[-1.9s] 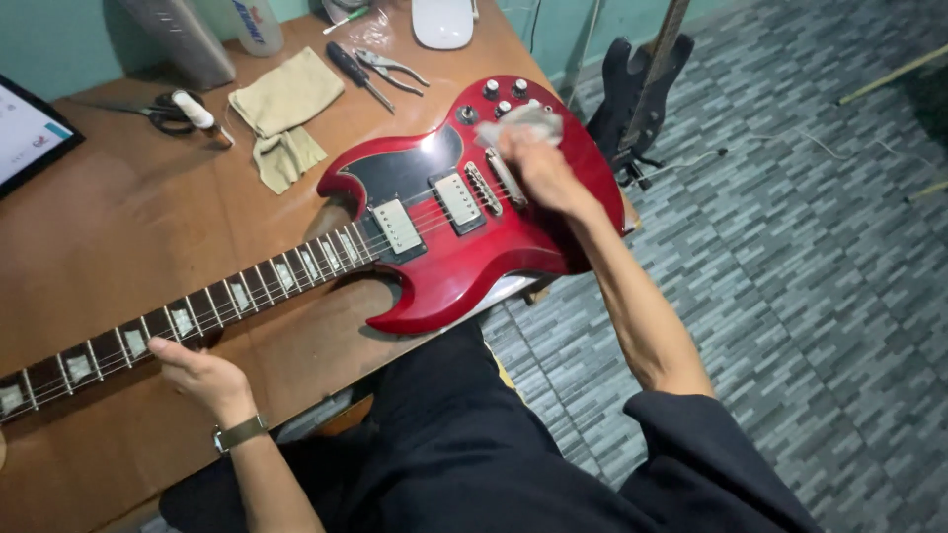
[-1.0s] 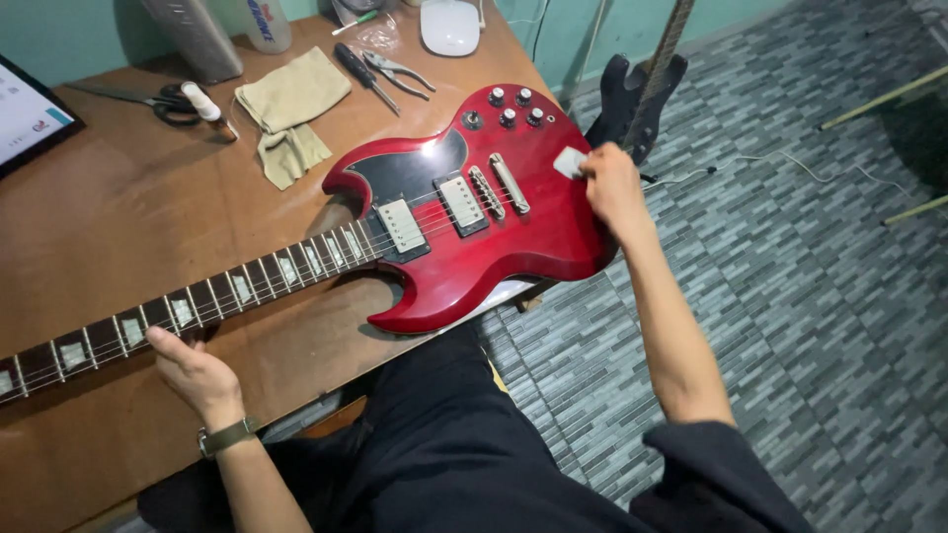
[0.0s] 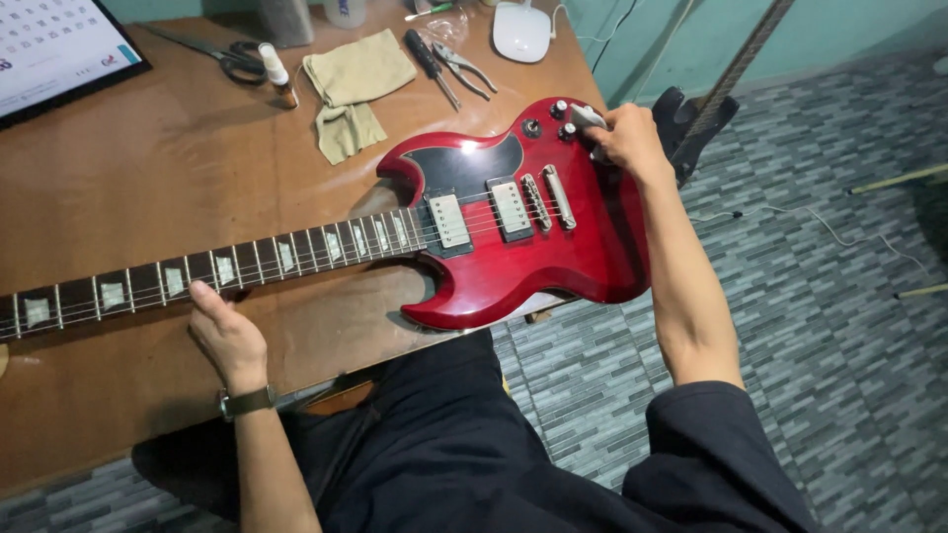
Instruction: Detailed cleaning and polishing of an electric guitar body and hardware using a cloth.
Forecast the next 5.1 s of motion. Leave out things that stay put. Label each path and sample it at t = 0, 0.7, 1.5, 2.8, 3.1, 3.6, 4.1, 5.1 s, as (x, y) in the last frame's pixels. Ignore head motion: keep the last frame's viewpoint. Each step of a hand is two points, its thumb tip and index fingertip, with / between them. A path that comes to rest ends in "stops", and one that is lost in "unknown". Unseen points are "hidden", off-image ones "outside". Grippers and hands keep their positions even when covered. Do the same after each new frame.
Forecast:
small white cloth: (588, 120) (589, 120) (558, 118) (545, 94) (553, 93) (587, 88) (576, 103) (571, 110)
left hand: (195, 293)/(226, 287) (193, 290)/(232, 302) (196, 289)/(228, 325) stops
right hand: (592, 134)/(593, 132) (594, 126)/(586, 116) (592, 131)/(568, 126) (564, 102)/(550, 103) (578, 106)/(558, 102) (590, 99)/(596, 98) (579, 104)/(584, 117) (595, 119)/(579, 108)

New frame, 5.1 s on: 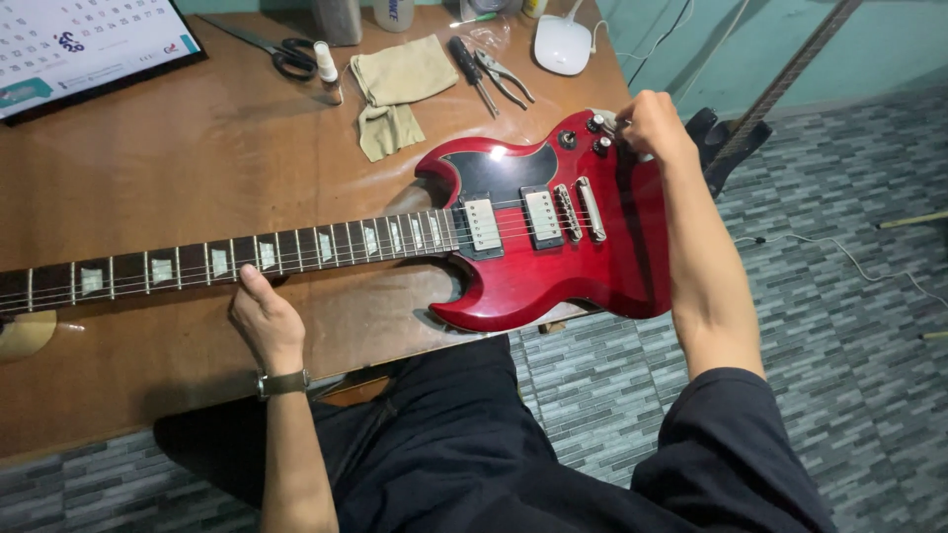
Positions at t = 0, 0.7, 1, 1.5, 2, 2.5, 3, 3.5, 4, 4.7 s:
small white cloth: (609, 121) (605, 112) (606, 111) (616, 125) (670, 210) (408, 163) (532, 118) (530, 149) (555, 166) (661, 252)
left hand: (243, 270)/(267, 305) (244, 269)/(267, 302) (244, 269)/(268, 303) (244, 269)/(276, 275) (241, 268)/(277, 277) (248, 267)/(280, 284) (246, 271)/(280, 280) (248, 269)/(281, 276) (243, 269)/(271, 274) (251, 267)/(269, 291)
right hand: (633, 132)/(617, 120) (644, 131)/(625, 117) (614, 116)/(629, 121) (633, 129)/(624, 115) (673, 217)/(674, 212) (429, 170)/(418, 153) (550, 132)/(542, 130) (545, 158)/(542, 157) (575, 169)/(569, 166) (631, 269)/(645, 263)

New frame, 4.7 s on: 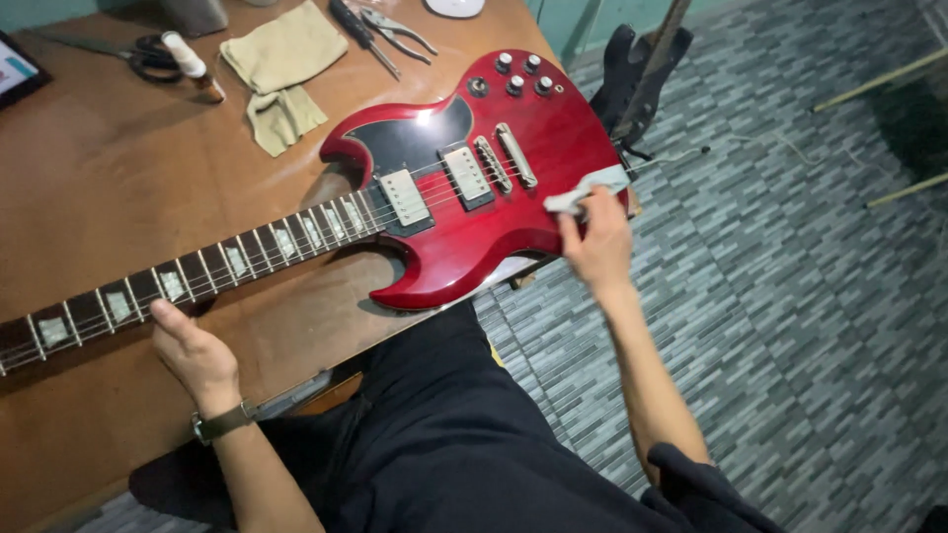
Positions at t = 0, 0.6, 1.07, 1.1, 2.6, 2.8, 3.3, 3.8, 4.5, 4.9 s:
small white cloth: (588, 190) (574, 192) (597, 202) (605, 192) (598, 191) (512, 248) (509, 248) (670, 229) (611, 159) (629, 171)
left hand: (153, 309)/(188, 328) (155, 312)/(186, 306) (159, 313)/(187, 341) (160, 314)/(190, 326) (154, 313)/(183, 299) (153, 314)/(181, 298) (158, 319)/(189, 325) (158, 314)/(176, 342) (158, 315)/(185, 343) (162, 314)/(190, 317)
right hand: (563, 214)/(575, 205) (552, 212)/(563, 185) (594, 217)/(572, 218) (602, 208)/(582, 206) (588, 213)/(582, 196) (494, 305)/(479, 265) (529, 250)/(527, 238) (676, 227)/(676, 216) (628, 165)/(613, 156) (633, 187)/(629, 178)

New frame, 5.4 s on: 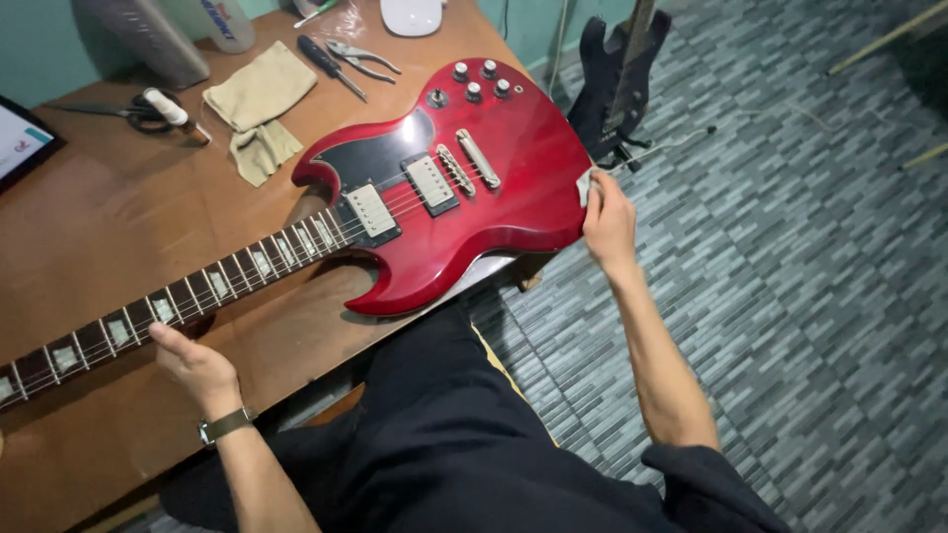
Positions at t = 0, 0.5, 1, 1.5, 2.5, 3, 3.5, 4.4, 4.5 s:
small white cloth: (585, 187) (562, 93) (497, 52) (549, 73) (520, 34) (479, 94) (578, 108) (542, 89) (492, 108)
left hand: (152, 331)/(184, 354) (156, 325)/(192, 352) (158, 324)/(194, 347) (160, 324)/(194, 348) (155, 321)/(190, 346) (158, 324)/(197, 341) (160, 331)/(187, 320) stops
right hand: (594, 188)/(592, 171) (563, 75)/(561, 71) (511, 30)/(510, 22) (530, 56)/(535, 47) (522, 37)/(525, 24) (510, 100)/(490, 89) (580, 103)/(583, 98) (548, 114)/(541, 100) (514, 144)/(493, 129)

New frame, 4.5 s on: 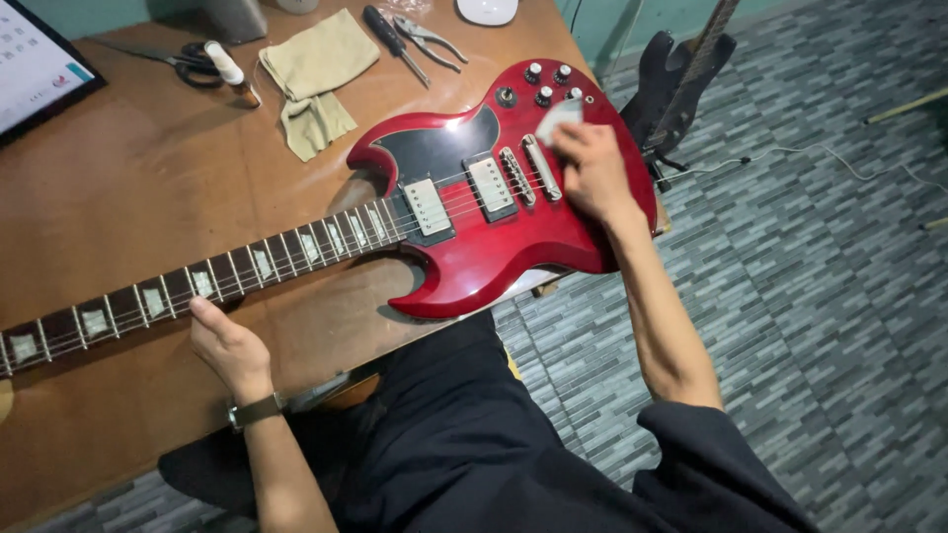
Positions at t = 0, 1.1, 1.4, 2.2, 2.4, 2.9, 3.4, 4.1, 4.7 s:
small white cloth: (560, 121) (578, 190) (546, 118) (544, 145) (572, 194) (549, 168) (524, 120) (300, 63) (326, 76)
small beige polishing cloth: (317, 126) (317, 126) (317, 126) (317, 126) (317, 126) (317, 126) (317, 126) (317, 126) (470, 96)
left hand: (196, 309)/(222, 297) (195, 306)/(222, 296) (195, 307)/(226, 300) (197, 305)/(226, 300) (200, 305)/(227, 300) (196, 306)/(225, 301) (197, 304)/(228, 306) (202, 302)/(244, 317) (198, 300)/(236, 315)
right hand: (576, 161)/(558, 143) (595, 223)/(571, 206) (562, 144)/(541, 130) (561, 181)/(554, 173) (586, 221)/(581, 209) (569, 193)/(557, 188) (555, 153)/(536, 143) (337, 80)/(328, 55) (485, 114)/(485, 95)

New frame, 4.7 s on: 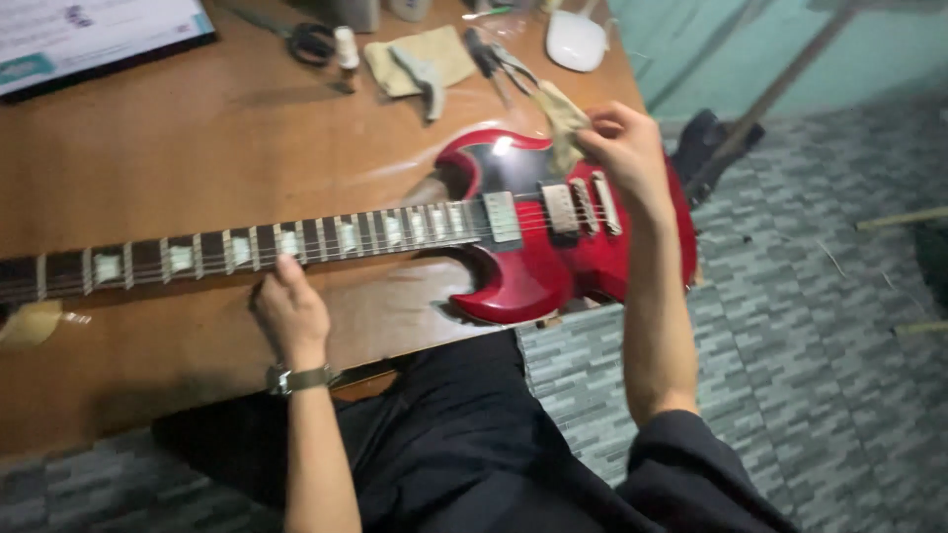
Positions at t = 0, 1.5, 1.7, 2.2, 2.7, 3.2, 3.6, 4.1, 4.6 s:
small beige polishing cloth: (563, 123) (624, 230) (606, 180) (681, 201) (630, 178) (643, 223) (671, 172) (565, 258) (561, 253)
left hand: (279, 258)/(300, 281) (586, 270)/(559, 210) (587, 270)/(559, 212) (585, 268)/(557, 210) (584, 271)/(557, 214) (579, 265)/(557, 213) (576, 261)/(559, 211) (578, 244)/(557, 216) (577, 240)/(556, 217)
right hand: (574, 142)/(576, 125) (602, 280)/(617, 217) (599, 211)/(601, 173) (648, 225)/(676, 191) (609, 223)/(621, 179) (611, 279)/(639, 220) (639, 194)/(673, 164) (519, 326)/(561, 253) (509, 320)/(558, 258)

